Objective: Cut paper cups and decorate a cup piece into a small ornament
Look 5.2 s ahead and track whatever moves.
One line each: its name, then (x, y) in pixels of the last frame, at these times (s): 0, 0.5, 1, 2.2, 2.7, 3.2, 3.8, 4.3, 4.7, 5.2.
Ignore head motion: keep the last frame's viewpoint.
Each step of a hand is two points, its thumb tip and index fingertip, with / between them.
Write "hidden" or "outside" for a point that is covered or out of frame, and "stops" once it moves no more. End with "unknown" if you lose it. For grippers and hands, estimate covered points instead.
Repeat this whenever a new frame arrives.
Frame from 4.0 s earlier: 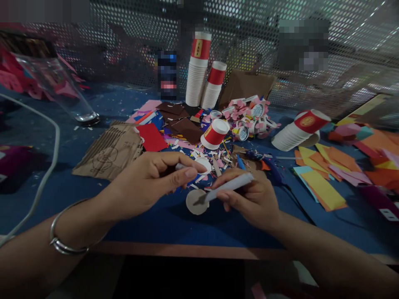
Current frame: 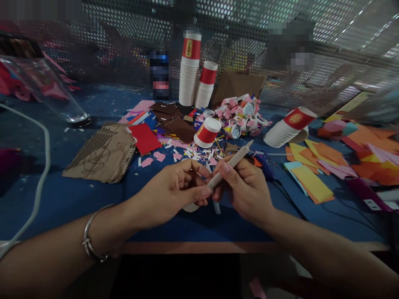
light grey marker pen: (214, 194) (214, 194) (214, 194) (214, 194) (214, 194) (214, 194) (219, 195) (218, 187) stops
pale pink marker pen: (229, 167) (212, 167) (203, 175) (143, 105) (142, 114) (141, 124) stops
left hand: (214, 191)/(210, 181) (197, 158)/(196, 157) (194, 158)/(195, 167) (140, 103)/(135, 106) unknown
right hand: (218, 164)/(216, 172) (207, 169)/(218, 184) (201, 182)/(213, 195) (213, 167)/(210, 162) (216, 166)/(216, 168) (215, 184)/(209, 185) (216, 183)/(213, 182) (233, 162)/(231, 161) (236, 170)/(236, 168) (235, 165)/(235, 163)

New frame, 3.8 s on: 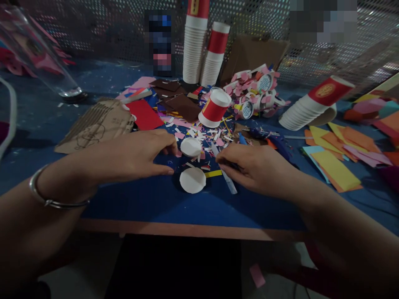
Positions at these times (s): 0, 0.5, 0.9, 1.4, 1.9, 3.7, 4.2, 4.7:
small brown cardboard piece: hidden hidden hidden hidden hidden hidden (184, 71) (188, 121)
left hand: (177, 170)/(177, 156) (188, 154)/(188, 135) (163, 116)/(164, 110) (171, 122)/(173, 118) (169, 120)/(171, 118) unknown
right hand: (222, 165)/(219, 164) (242, 142)/(240, 141) (245, 152)/(245, 151) (244, 146)/(244, 146) (248, 141)/(251, 144) (271, 123)/(274, 130) (260, 128)/(263, 134) (233, 162)/(238, 161)

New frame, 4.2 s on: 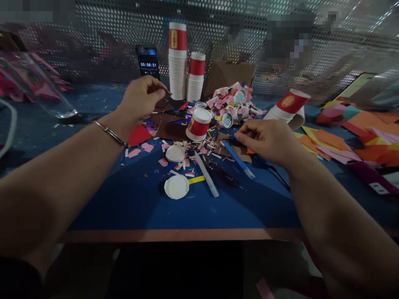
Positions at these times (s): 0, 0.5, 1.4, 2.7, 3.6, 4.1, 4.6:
small dark-handled scissors: (223, 174) (223, 174) (216, 151) (192, 158) (192, 159) (194, 156) (193, 156)
small brown cardboard piece: (167, 93) (168, 135) (174, 142) (183, 159) stops
left hand: (167, 95)/(168, 93) (172, 137)/(171, 134) (181, 142)/(178, 143) (191, 154)/(191, 156) (191, 157)/(188, 161) (191, 155)/(187, 160) (194, 157)/(192, 165)
right hand: (236, 137)/(239, 142) (216, 169)/(220, 167) (217, 151)/(226, 153) (193, 159)/(199, 165) (194, 162)/(200, 169) (196, 159)/(202, 166) (196, 159)/(202, 168)

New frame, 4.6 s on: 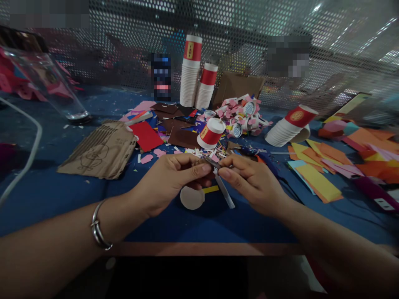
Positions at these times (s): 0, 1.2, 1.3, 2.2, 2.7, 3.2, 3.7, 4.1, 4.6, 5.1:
small brown cardboard piece: (206, 168) (206, 165) (206, 165) (204, 164) (203, 165) (200, 160) (206, 169) (206, 169) (210, 174) (198, 168)
left hand: (220, 168)/(214, 175) (218, 164)/(212, 169) (219, 165)/(211, 169) (219, 165)/(207, 169) (217, 165)/(207, 170) (215, 162)/(207, 171) (217, 170)/(213, 180) (217, 168)/(211, 179) (221, 172)/(217, 178) (220, 174)/(207, 169)

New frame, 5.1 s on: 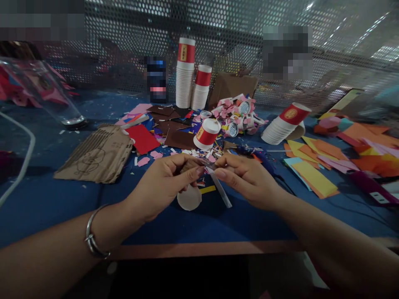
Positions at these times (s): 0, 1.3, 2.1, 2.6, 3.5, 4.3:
small dark-handled scissors: (214, 167) (217, 172) (217, 170) (226, 157) (228, 160) (232, 165)
small brown cardboard piece: (194, 169) (199, 173) (200, 172) (197, 171) (194, 193) (191, 196)
left hand: (215, 174)/(203, 170) (208, 174)/(198, 193) (210, 168)/(213, 178) (205, 166)/(207, 169) (195, 187)/(186, 191) (195, 198)/(189, 191)
right hand: (213, 169)/(219, 179) (213, 173)/(220, 185) (213, 174)/(215, 183) (219, 162)/(224, 173) (215, 172)/(222, 169) (220, 169)/(228, 169)

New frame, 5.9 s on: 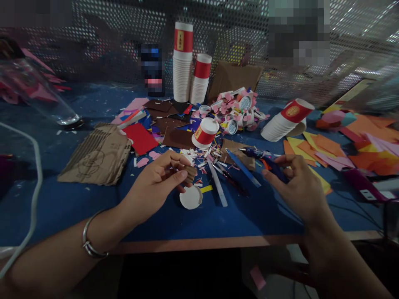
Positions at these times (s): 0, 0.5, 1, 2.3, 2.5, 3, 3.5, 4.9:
small brown cardboard piece: (188, 173) (191, 175) (191, 177) (189, 180) (189, 180) (187, 180) (180, 166) (164, 144)
dark blue hot glue gun: (268, 161) (262, 165) (254, 171) (242, 177) (242, 177) (243, 177) hidden (257, 163)
left hand: (191, 170)/(189, 166) (196, 184)/(192, 167) (196, 184)/(192, 167) (197, 188)/(194, 174) (198, 189)/(194, 174) (198, 187)/(193, 174) (183, 171)/(181, 154) (166, 148)/(158, 134)

